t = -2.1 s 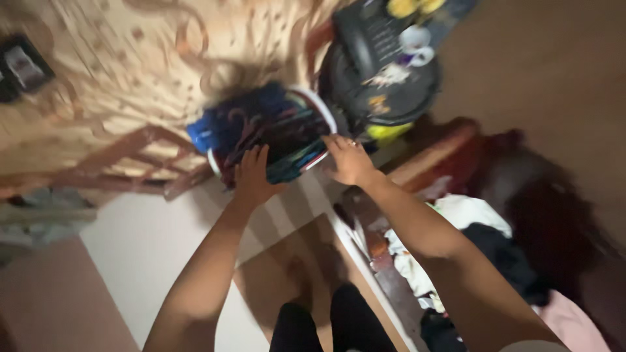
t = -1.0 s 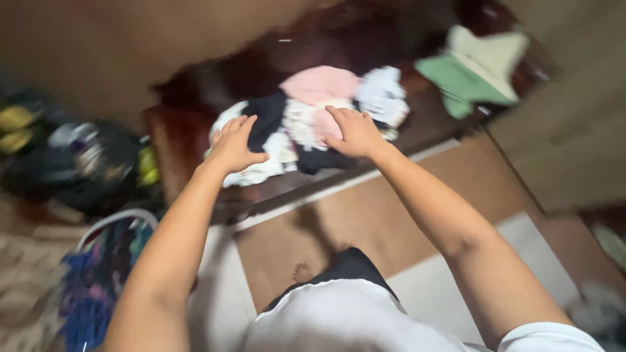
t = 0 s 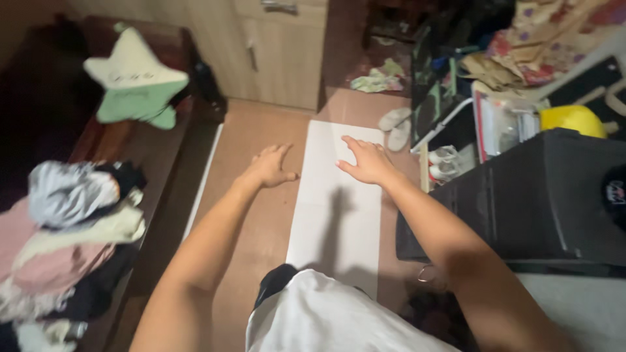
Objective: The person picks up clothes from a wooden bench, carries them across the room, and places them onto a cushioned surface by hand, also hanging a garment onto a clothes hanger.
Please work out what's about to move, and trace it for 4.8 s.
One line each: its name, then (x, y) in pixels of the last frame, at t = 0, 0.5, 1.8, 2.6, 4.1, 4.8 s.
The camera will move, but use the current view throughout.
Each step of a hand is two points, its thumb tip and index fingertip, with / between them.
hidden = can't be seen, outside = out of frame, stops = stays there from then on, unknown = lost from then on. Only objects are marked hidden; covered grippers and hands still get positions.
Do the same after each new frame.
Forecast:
bundle of pink, cream and pale blue clothes: (61, 230) (61, 230) (61, 230) (61, 230) (61, 230) (70, 250)
left hand: (295, 179)/(289, 144) (329, 124)/(326, 99) (283, 129)/(259, 128) (253, 174)/(225, 177) (110, 177)/(73, 193) (123, 214)/(110, 213)
right hand: (339, 164)/(344, 137) (364, 111)/(371, 94) (297, 82)/(277, 72) (256, 125)/(232, 116) (96, 161)/(48, 173) (121, 189)/(100, 206)

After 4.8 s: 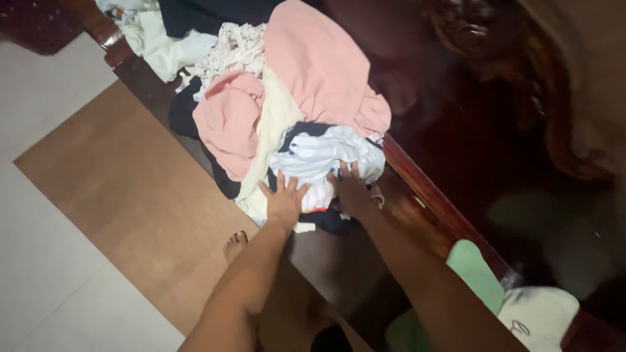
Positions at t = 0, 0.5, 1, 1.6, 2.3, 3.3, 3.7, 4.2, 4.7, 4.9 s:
bundle of pink, cream and pale blue clothes: (284, 122) (250, 76) (237, 59) (230, 40) (245, 61) stops
left hand: (296, 198)/(309, 181) (249, 148)/(265, 131) (239, 137)/(253, 109) (214, 166)/(207, 82) (122, 203)/(84, 105) (177, 163)/(178, 51) (225, 255)/(292, 185) outside outside outside
right hand: (336, 207)/(328, 174) (297, 149)/(286, 124) (286, 122)/(271, 97) (293, 170)/(296, 100) (211, 166)/(222, 56) (301, 216)/(373, 139) outside outside outside outside

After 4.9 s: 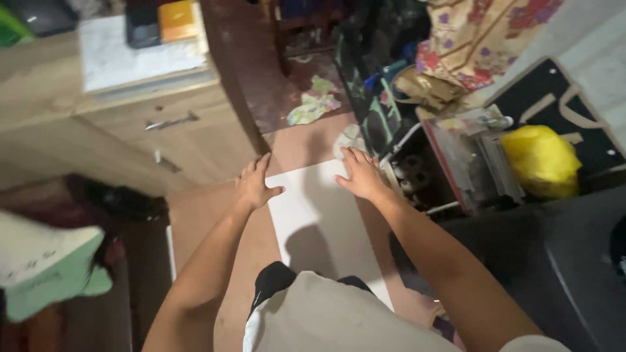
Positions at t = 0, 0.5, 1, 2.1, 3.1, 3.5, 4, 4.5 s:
left hand: (283, 192)/(267, 154) (307, 132)/(298, 94) (284, 114)/(263, 80) outside outside outside outside outside
right hand: (336, 179)/(343, 147) (356, 127)/(366, 100) (326, 100)/(324, 69) outside outside outside outside outside

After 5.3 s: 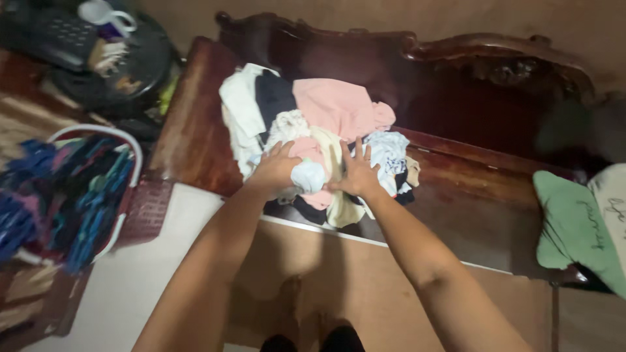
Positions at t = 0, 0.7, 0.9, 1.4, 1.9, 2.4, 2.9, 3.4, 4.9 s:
bundle of pink, cream and pale blue clothes: (342, 147) (341, 148) (344, 143) (391, 105) (433, 117) (432, 138) (509, 178) outside outside
small green and pale blue garments: (307, 174) (283, 182) (304, 173) (334, 99) (364, 96) (372, 127) (443, 169) (599, 332) outside
left hand: (301, 184)/(302, 166) (322, 172)/(327, 163) (334, 156)/(344, 146) (379, 91)/(408, 63) (457, 88)/(487, 54) (436, 121)/(468, 85) (520, 182)/(588, 144) outside outside
right hand: (330, 192)/(343, 141) (347, 171)/(338, 157) (355, 158)/(352, 147) (424, 90)/(431, 71) (470, 115)/(473, 43) (438, 135)/(461, 91) (533, 185)/(578, 157) outside outside

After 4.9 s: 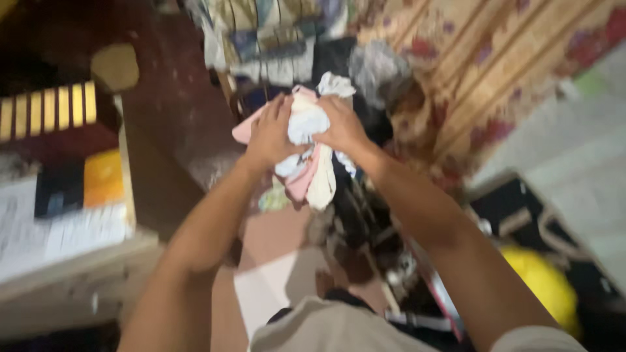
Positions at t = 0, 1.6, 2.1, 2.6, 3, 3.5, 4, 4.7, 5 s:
bundle of pink, cream and pale blue clothes: (305, 137) hidden outside outside outside outside outside outside outside
small green and pale blue garments: (291, 161) hidden outside outside outside outside outside outside outside

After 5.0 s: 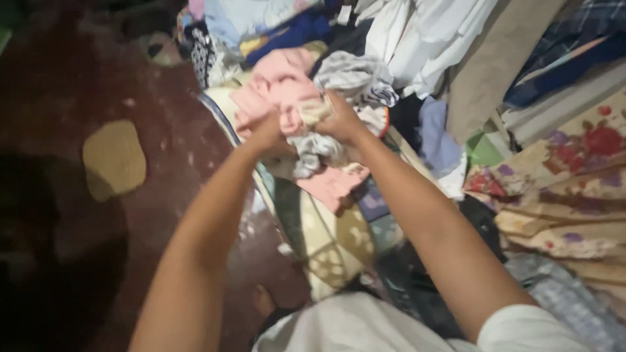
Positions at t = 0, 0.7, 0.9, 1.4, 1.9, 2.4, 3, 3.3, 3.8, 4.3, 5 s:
bundle of pink, cream and pale blue clothes: (311, 117) (301, 109) (296, 98) (276, 24) outside outside outside outside hidden hidden hidden
small green and pale blue garments: (311, 154) (297, 148) (289, 118) (266, 31) outside outside outside hidden hidden hidden hidden
left hand: (296, 156)/(288, 117) (291, 153)/(287, 100) (284, 124)/(286, 77) (264, 40)/(272, 0) outside outside (292, 91)/(319, 62) (313, 211)/(350, 199) outside outside outside
right hand: (314, 129)/(318, 97) (319, 126)/(338, 100) (311, 98)/(325, 79) (294, 25)/(310, 6) outside outside (307, 113)/(334, 109) (316, 233)/(345, 242) outside outside outside

